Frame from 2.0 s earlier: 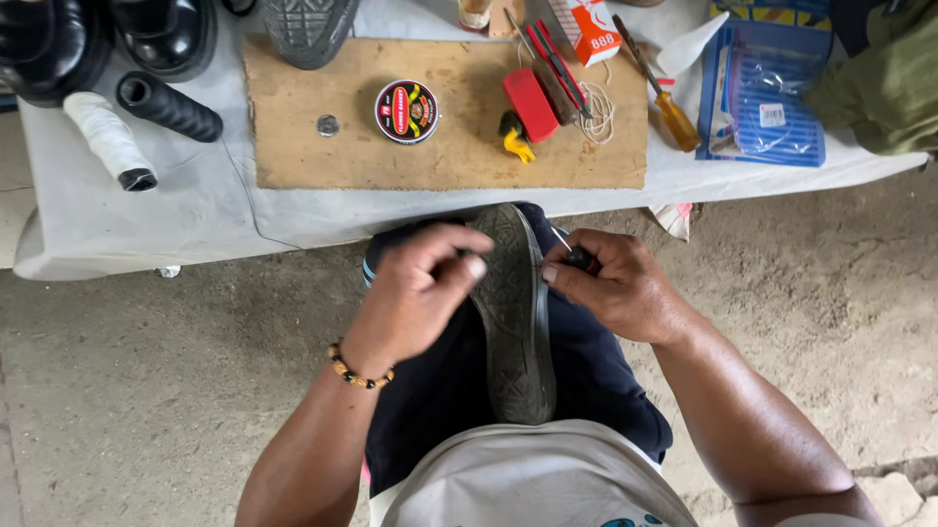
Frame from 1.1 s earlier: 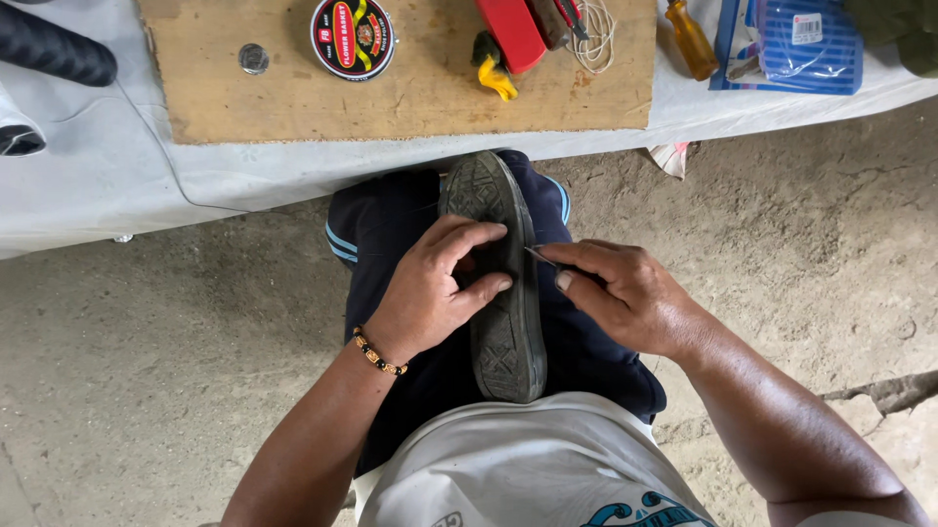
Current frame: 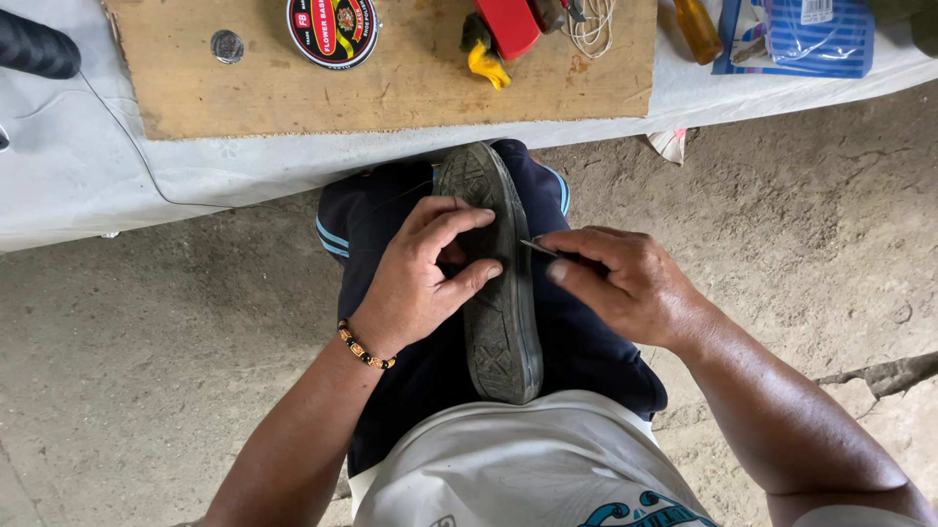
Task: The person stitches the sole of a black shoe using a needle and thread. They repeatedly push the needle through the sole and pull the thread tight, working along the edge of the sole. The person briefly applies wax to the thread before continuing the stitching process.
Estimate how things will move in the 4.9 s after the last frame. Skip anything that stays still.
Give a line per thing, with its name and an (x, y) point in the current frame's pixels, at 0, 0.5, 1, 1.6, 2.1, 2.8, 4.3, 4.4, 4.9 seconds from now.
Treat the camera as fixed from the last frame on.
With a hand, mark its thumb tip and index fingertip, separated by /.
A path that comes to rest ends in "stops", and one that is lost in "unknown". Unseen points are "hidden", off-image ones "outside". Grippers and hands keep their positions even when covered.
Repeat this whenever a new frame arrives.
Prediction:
red-handled stitching awl: (561, 256) (560, 258) (560, 262) (559, 259) (558, 280) (564, 320) (553, 317) stops
left hand: (497, 260)/(490, 210) (501, 263)/(491, 206) (495, 265)/(492, 211) (495, 266)/(492, 212) (495, 285)/(489, 227) (504, 332)/(497, 275) stops
right hand: (553, 263)/(540, 241) (556, 262)/(537, 238) (567, 269)/(540, 245) (560, 268)/(541, 245) (557, 287)/(535, 266) (563, 328)/(539, 303) (541, 330)/(529, 312) (539, 330)/(527, 319) (541, 328)/(531, 307)

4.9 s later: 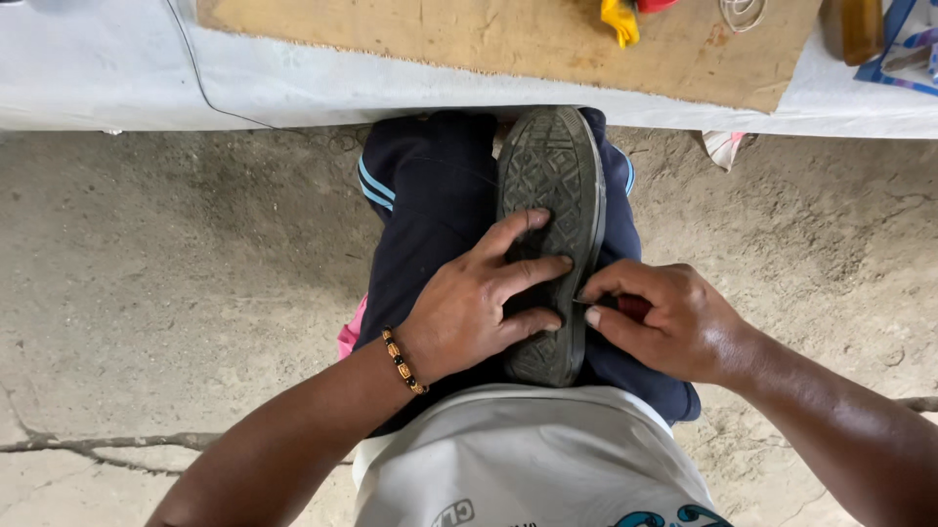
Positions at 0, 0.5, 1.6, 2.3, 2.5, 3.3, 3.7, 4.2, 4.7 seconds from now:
black shoe with worn gray sole: (550, 244) (561, 258) (560, 254) (559, 253) (560, 250) (560, 241) (563, 253) (581, 285) (581, 285)
red-handled stitching awl: (611, 303) (633, 302) (646, 309) (638, 308) (632, 304) (612, 291) (627, 286) (642, 330) (644, 310)
thin black thread: (276, 129) (276, 129) (276, 129) (276, 129) (276, 129) (276, 129) (276, 129) (286, 131) (446, 231)
left hand: (564, 319)/(573, 257) (571, 323)/(579, 266) (575, 318)/(574, 262) (583, 312)/(592, 219) (582, 311)/(587, 220) (580, 309)/(587, 214) (581, 318)/(585, 225) (635, 309)/(649, 267) (549, 314)/(544, 326)
right hand: (595, 318)/(587, 294) (619, 311)/(618, 283) (645, 323)/(622, 291) (630, 310)/(608, 290) (620, 305)/(598, 283) (598, 307)/(589, 281) (621, 302)/(613, 274) (616, 351)/(583, 302) (671, 296)/(664, 293)

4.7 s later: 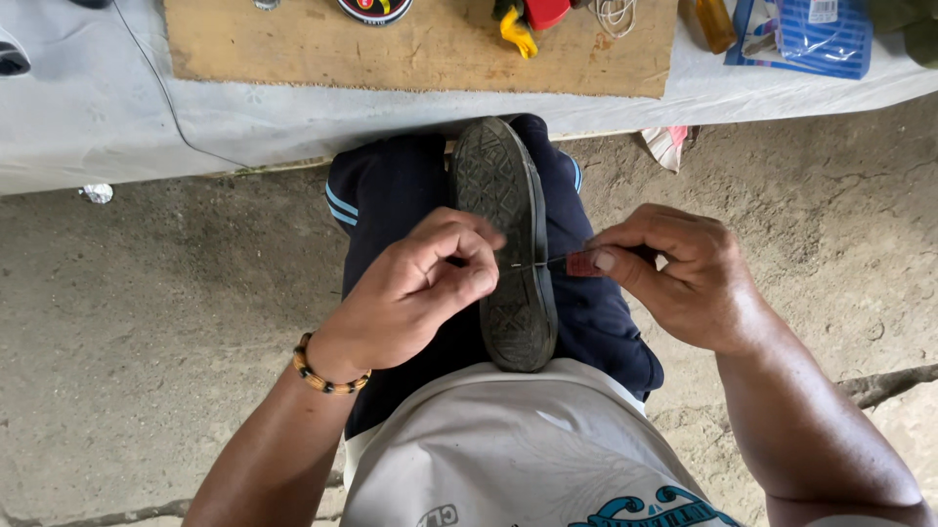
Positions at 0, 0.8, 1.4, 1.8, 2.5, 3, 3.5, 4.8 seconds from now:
thin black thread: (410, 242) (403, 263) (404, 266) (404, 277) (405, 278) (406, 279) (407, 294) (521, 259)
left hand: (489, 278)/(487, 290) (496, 281)/(506, 255) (510, 291)/(515, 283) (498, 311)/(511, 293) (495, 311)/(512, 298) (500, 317)/(519, 299) (496, 327)/(517, 305) (544, 321)/(521, 217)
right hand: (596, 253)/(591, 252) (545, 273)/(561, 268) (543, 265)/(560, 273) (583, 253)/(609, 202) (538, 276)/(566, 284) (534, 271)/(566, 286) (537, 275)/(566, 286) (537, 277)/(544, 266)

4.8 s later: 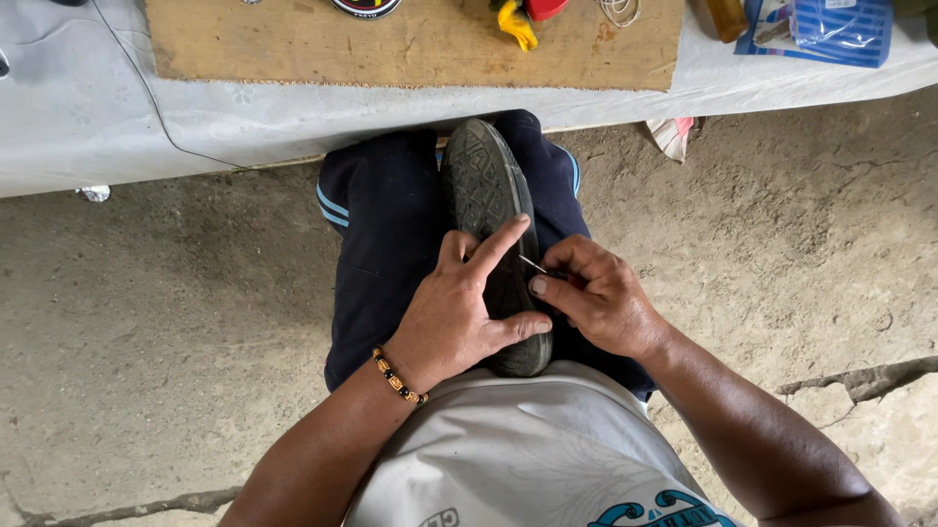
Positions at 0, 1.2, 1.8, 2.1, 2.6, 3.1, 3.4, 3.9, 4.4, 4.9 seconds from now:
red-handled stitching awl: (557, 275) (828, 152) (587, 245) (577, 271) (684, 207) (593, 261) (728, 185) (580, 272) (636, 229) (689, 239)
thin black thread: (522, 258) (657, 209) (555, 267) (543, 266) (598, 236) (554, 263) (621, 221) (545, 271) (572, 254) (600, 240)
left hand: (546, 325)/(521, 218) (536, 326)/(517, 221) (512, 298)/(500, 222) (537, 312)/(515, 218) (540, 311)/(520, 213) (539, 309)/(526, 224) stops
right hand: (538, 278)/(545, 266) (821, 144)/(796, 150) (566, 247)/(551, 216) (544, 283)/(553, 289) (659, 208)/(650, 195) (562, 268)/(569, 275) (688, 187)/(682, 200) (549, 272)/(551, 280) (604, 235)/(599, 196) (632, 231)/(628, 250)

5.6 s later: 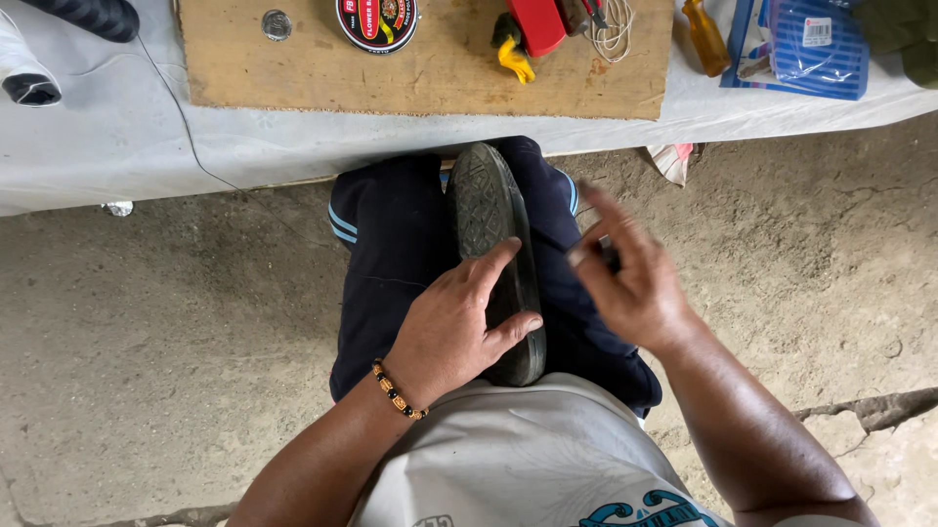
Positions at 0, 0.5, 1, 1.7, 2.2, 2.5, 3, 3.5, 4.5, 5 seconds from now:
red-handled stitching awl: (607, 253) (705, 202) (582, 287) (577, 300) (571, 303) (574, 302) (577, 292) (574, 293) (551, 292) (551, 289)
thin black thread: (557, 278) (607, 231) (540, 285) (293, 223) stops
left hand: (536, 315)/(520, 237) (519, 310)/(498, 234) (536, 319)/(523, 238) (515, 321)/(504, 257) (518, 315)/(501, 276) (518, 317)/(500, 280) (528, 316)/(510, 281) (532, 319)/(510, 281) (534, 319)/(509, 279) (478, 300)/(478, 299)
right hand: (577, 257)/(585, 188) (672, 198)/(688, 160) (545, 288)/(559, 299) (587, 301)/(555, 277) (574, 319)/(568, 293) (575, 315)/(570, 291) (570, 299)/(575, 293) (565, 302)/(560, 287) (545, 303)/(539, 287) (546, 300)/(552, 288)

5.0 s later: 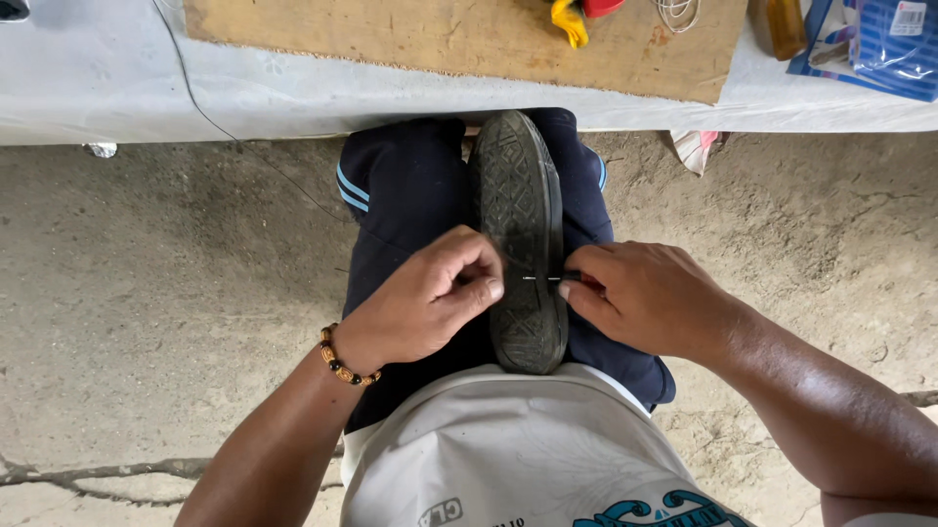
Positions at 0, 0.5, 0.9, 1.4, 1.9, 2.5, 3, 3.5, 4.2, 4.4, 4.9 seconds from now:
red-handled stitching awl: (573, 277) (571, 278) (572, 279) (578, 283) (630, 261) (599, 289) (603, 289) (590, 281) (581, 280) stops
thin black thread: (300, 187) (301, 188) (305, 191) (306, 191) (574, 260) (304, 181) stops
left hand: (498, 285)/(497, 283) (539, 309)/(535, 224) (548, 310)/(545, 222) (552, 314)/(550, 225) (551, 310)/(547, 219) (540, 307)/(519, 266) (546, 305)/(525, 265) (547, 306)/(524, 269) (544, 309)/(520, 272) (545, 309)/(522, 272) (488, 289)/(485, 287)
right hand: (567, 288)/(573, 275) (557, 289)/(582, 288) (546, 287)/(583, 294) (554, 296)/(586, 301) (579, 290)/(639, 273) (600, 305)/(581, 277) (596, 293)/(600, 285) (575, 288)/(582, 274) (563, 290)/(565, 272) (555, 293)/(556, 273) (572, 286)/(572, 267)

